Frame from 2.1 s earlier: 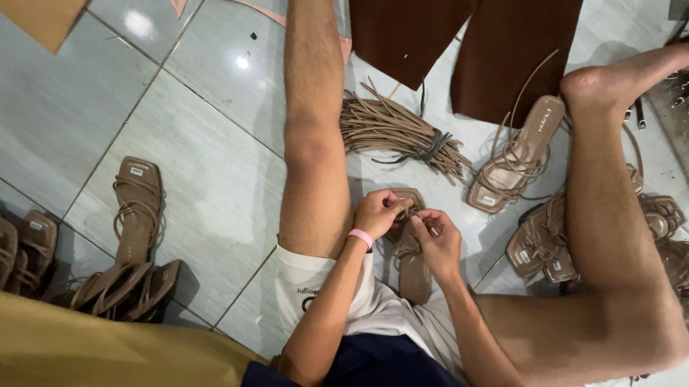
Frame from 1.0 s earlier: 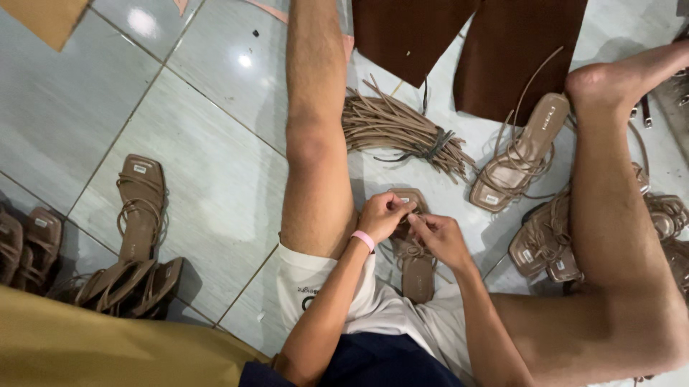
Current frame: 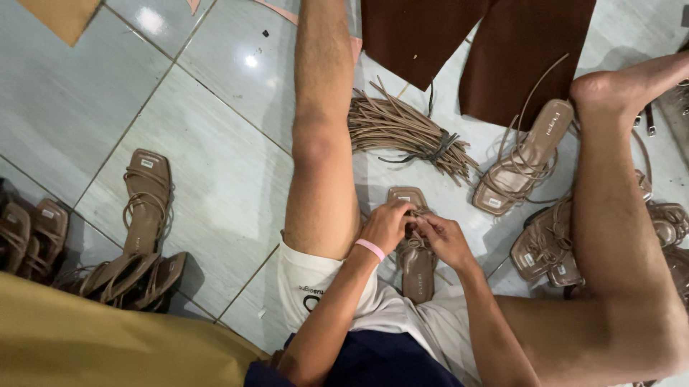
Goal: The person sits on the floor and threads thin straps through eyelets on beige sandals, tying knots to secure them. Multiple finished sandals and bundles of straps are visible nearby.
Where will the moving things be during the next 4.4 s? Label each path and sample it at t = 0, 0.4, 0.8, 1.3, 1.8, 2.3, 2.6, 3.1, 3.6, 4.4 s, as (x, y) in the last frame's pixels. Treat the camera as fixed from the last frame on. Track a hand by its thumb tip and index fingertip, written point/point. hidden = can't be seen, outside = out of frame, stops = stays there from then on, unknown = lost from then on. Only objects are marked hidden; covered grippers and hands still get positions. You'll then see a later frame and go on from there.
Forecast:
left hand: (407, 218)/(415, 206) (410, 213)/(414, 205) (406, 202)/(400, 200) (401, 199)/(396, 200) (408, 204)/(402, 201) (406, 203)/(396, 205) (408, 204)/(399, 206) (404, 217)/(406, 204) (403, 215)/(407, 204) (419, 215)/(427, 185)
right hand: (420, 221)/(414, 223) (418, 224)/(415, 223) (411, 215)/(417, 204) (405, 217)/(411, 211) (412, 225)/(420, 207) (404, 216)/(412, 209) (407, 222)/(413, 214) (418, 221)/(421, 207) (424, 224)/(418, 215) (435, 212)/(430, 198)

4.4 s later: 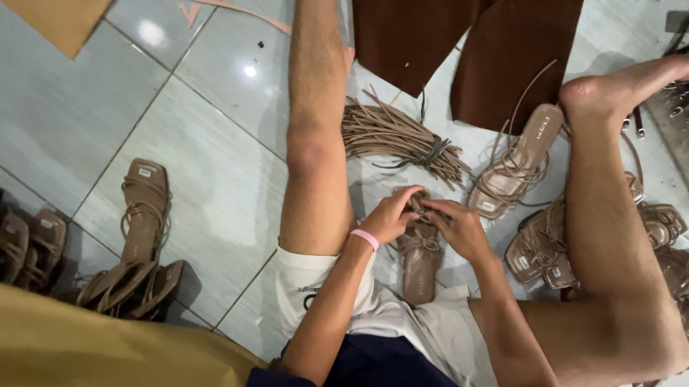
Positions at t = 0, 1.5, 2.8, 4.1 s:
beige strappy sandal: (418, 247) (402, 243) stops
left hand: (415, 216)/(422, 186) (397, 220)/(409, 188) (388, 219)/(401, 215) (395, 222)/(392, 212)
right hand: (430, 213)/(425, 199) (425, 222)/(425, 217) (422, 226)/(418, 211) (423, 224)/(418, 215)

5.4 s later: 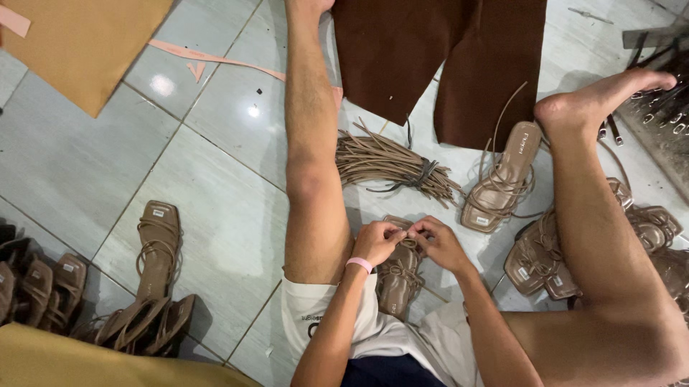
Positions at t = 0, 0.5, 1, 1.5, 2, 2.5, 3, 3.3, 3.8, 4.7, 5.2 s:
beige strappy sandal: (398, 269) (397, 269) (398, 271) (397, 268) (398, 268) (398, 269) (397, 270) (396, 270) (406, 262) (406, 262) (426, 242)
left hand: (403, 234)/(397, 232) (397, 247)/(394, 236) (402, 247)/(393, 227) (380, 244)/(397, 227) (394, 238)/(389, 216) (400, 245)/(393, 227) (400, 230)/(393, 230) (397, 226)/(391, 228) (385, 215)/(383, 216) (419, 220)/(411, 217) (411, 197)/(414, 190)
right hand: (412, 234)/(410, 233) (411, 245)/(413, 238) (414, 244)/(413, 229) (413, 251)/(410, 236) (419, 240)/(418, 234) (410, 242)/(407, 239) (407, 244)/(412, 231) (398, 243)/(403, 238) (425, 237)/(426, 224) (430, 231)/(430, 225) (442, 231)/(447, 212)

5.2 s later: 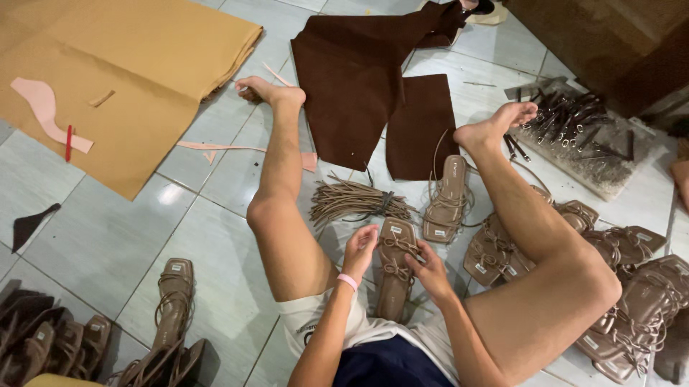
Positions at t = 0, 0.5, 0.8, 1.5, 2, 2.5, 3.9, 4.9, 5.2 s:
beige strappy sandal: (396, 269) (440, 265) (452, 259) hidden hidden (374, 229) stops
beige strappy sandal: (173, 306) (173, 306) (173, 306) (173, 306) (292, 228) (210, 246) (371, 266) (219, 312) (219, 312)
beige strappy sandal: (446, 200) (446, 200) (446, 200) hidden hidden hidden (439, 195) (381, 232) (364, 260)
thin beige strap: hidden hidden hidden hidden (534, 286) (520, 198) (439, 205) (379, 284) (385, 296)
left hand: (375, 233)/(378, 228) (359, 276)/(369, 269) (333, 266)/(349, 255) (224, 223)/(234, 215) (285, 241)/(272, 230) (221, 269)/(193, 263) (369, 261)/(348, 237) (256, 266)/(231, 261) (364, 286)/(350, 259)
right hand: (407, 256)/(408, 242) (455, 248)/(460, 234) (470, 242)/(494, 231) (480, 208)/(483, 212) (525, 274)/(530, 274) (499, 210)/(502, 208) (433, 208)/(440, 196) (393, 249)/(389, 242) (388, 280)/(378, 271)

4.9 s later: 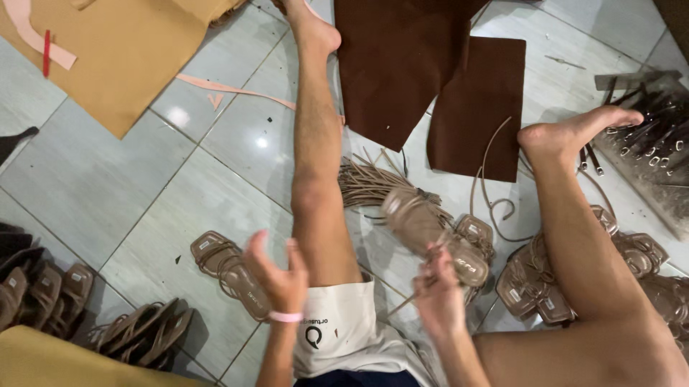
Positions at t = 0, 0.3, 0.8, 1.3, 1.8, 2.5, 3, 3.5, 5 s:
beige strappy sandal: (433, 234) (404, 258) (397, 254) (409, 251) (411, 255) (410, 254) (421, 257) stops
thin beige strap: (420, 290) (419, 300) (507, 250) (464, 208) (451, 213) (441, 218) (439, 249) (449, 273) (431, 282)
left hand: (290, 246)/(264, 237) (399, 285)/(389, 254) (406, 281)/(411, 272) (390, 263)/(392, 258) (399, 273)/(408, 267) (413, 271)/(416, 265) (420, 270)/(423, 266) (421, 269)/(431, 264) (420, 259)/(411, 260)
right hand: (443, 257)/(438, 247) (425, 284)/(415, 271) (501, 247)/(480, 253) (458, 207)/(448, 219) (443, 217)/(436, 230) (429, 224)/(424, 230) (444, 248)/(436, 249) (447, 257)/(436, 256) (450, 327)/(454, 318)

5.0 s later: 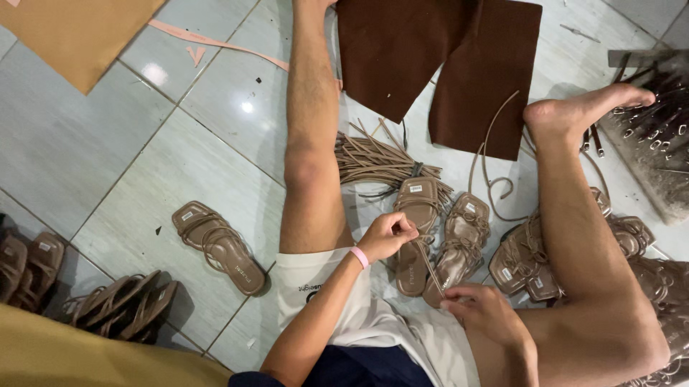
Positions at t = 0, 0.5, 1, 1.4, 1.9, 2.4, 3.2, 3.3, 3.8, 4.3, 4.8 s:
thin beige strap: (425, 258) (413, 249) (414, 247) (407, 239) (404, 232) (411, 234) (408, 233) (414, 239) (426, 229) (426, 225) (433, 248)
right hand: (444, 303)/(447, 294) (406, 267)/(403, 264) (403, 268)/(402, 260) (401, 254)/(399, 258) (402, 252)/(401, 246) (416, 241)/(421, 231) (394, 259)/(411, 246) (400, 254)/(414, 240) (439, 222)/(433, 212) (444, 228)/(435, 222) (450, 295)/(444, 286)

